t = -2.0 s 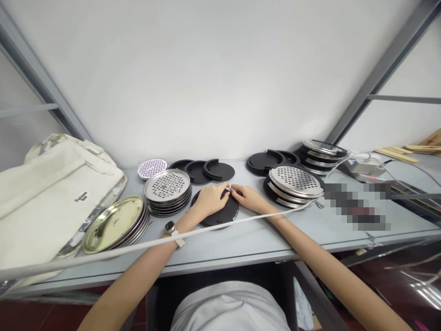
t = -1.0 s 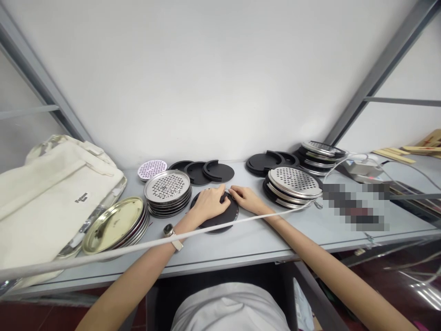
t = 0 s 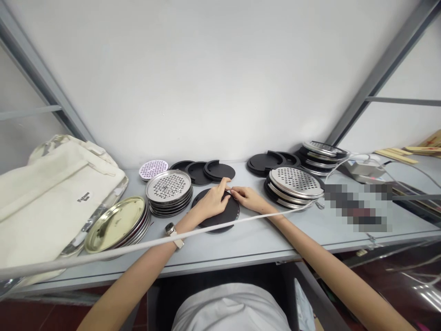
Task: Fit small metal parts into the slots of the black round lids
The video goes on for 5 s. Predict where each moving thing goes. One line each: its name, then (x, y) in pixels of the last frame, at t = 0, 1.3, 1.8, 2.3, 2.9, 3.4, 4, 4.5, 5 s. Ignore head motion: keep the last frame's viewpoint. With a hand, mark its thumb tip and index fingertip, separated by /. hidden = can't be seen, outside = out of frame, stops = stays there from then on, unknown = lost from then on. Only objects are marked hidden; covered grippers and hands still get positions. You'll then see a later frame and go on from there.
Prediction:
small metal clip: (229, 190) (229, 192) (230, 191) (231, 191) (240, 186) (233, 189) (232, 195) stops
left hand: (228, 196)/(234, 183) (229, 196)/(234, 187) (230, 197)/(233, 188) (231, 198)/(233, 190) (226, 196)/(235, 187) (225, 196)/(222, 197) (229, 200)/(230, 193) (231, 199)/(233, 195) (231, 199)/(233, 198)
right hand: (230, 192)/(236, 200) (230, 193)/(233, 200) (233, 194)/(234, 201) (234, 194)/(232, 201) (241, 186)/(250, 193) (236, 190)/(242, 199) (233, 195)/(238, 204) (232, 196)/(235, 204) (233, 196)/(234, 204)

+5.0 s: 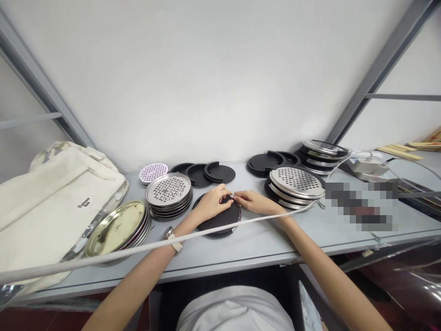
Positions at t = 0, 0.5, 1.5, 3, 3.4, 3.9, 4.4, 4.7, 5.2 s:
black round lid: (216, 215) (217, 215) (217, 215) (217, 214) (215, 216) (215, 216) (217, 217) (225, 218) (235, 214)
small metal clip: (232, 196) (232, 196) (232, 194) (232, 196) (232, 197) (232, 198) (235, 199) (240, 197) (241, 189)
left hand: (231, 201)/(234, 199) (232, 202)/(234, 199) (232, 202)/(236, 195) (233, 202)/(236, 196) (225, 206)/(236, 194) (219, 213)/(235, 197) (223, 211)/(235, 202) (231, 208)/(241, 200) (238, 205)/(242, 196)
right hand: (233, 198)/(235, 205) (234, 199)/(240, 205) (234, 197)/(232, 203) (236, 200)/(239, 206) (235, 201)/(235, 207) (236, 202)/(241, 209) (238, 202)/(245, 207) (242, 199)/(249, 203) (242, 188)/(248, 196)

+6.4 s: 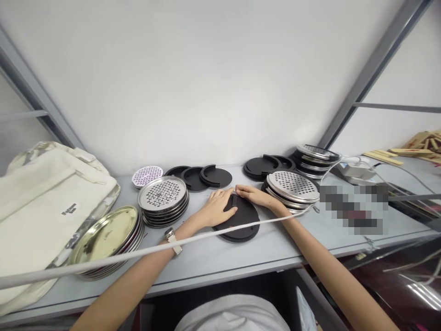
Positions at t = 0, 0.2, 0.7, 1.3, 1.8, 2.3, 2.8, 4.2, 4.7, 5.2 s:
left hand: (237, 208)/(236, 189) (238, 211)/(237, 190) (242, 213)/(238, 189) (242, 214)/(244, 195) stops
right hand: (236, 191)/(237, 197) (236, 193)/(232, 198) (238, 195)/(230, 193) (240, 197)/(236, 201) (240, 197)/(240, 204) (240, 198)/(240, 203) (240, 195)/(244, 202) (244, 198)/(244, 200) (241, 192)/(245, 200) (238, 193)/(243, 202)

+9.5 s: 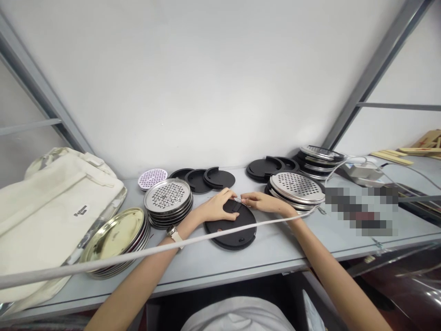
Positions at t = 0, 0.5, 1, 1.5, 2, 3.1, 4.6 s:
left hand: (238, 217)/(239, 201) (240, 209)/(238, 202) (241, 207)/(242, 202) (241, 205)/(243, 203) (242, 205)/(243, 204) (235, 205)/(240, 192) (236, 205)/(242, 194)
right hand: (241, 201)/(241, 207) (242, 201)/(245, 208) (241, 200)/(236, 204) (241, 201)/(235, 203) (243, 201)/(238, 205) (242, 197)/(248, 205) (238, 201)/(231, 201)

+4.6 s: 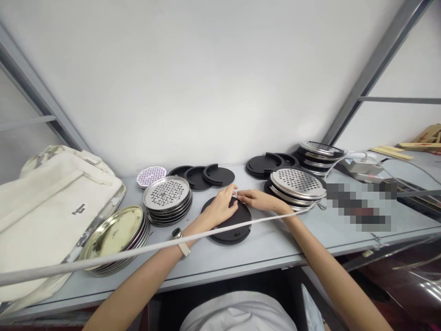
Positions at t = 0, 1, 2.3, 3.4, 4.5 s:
left hand: (235, 202)/(241, 190) (235, 202)/(239, 195) (233, 200)/(237, 194) (234, 192)/(237, 190) (236, 203)/(241, 196)
right hand: (237, 198)/(230, 198) (239, 198)/(241, 204) (239, 191)/(243, 198) (235, 196)/(232, 196) (236, 196)/(232, 200)

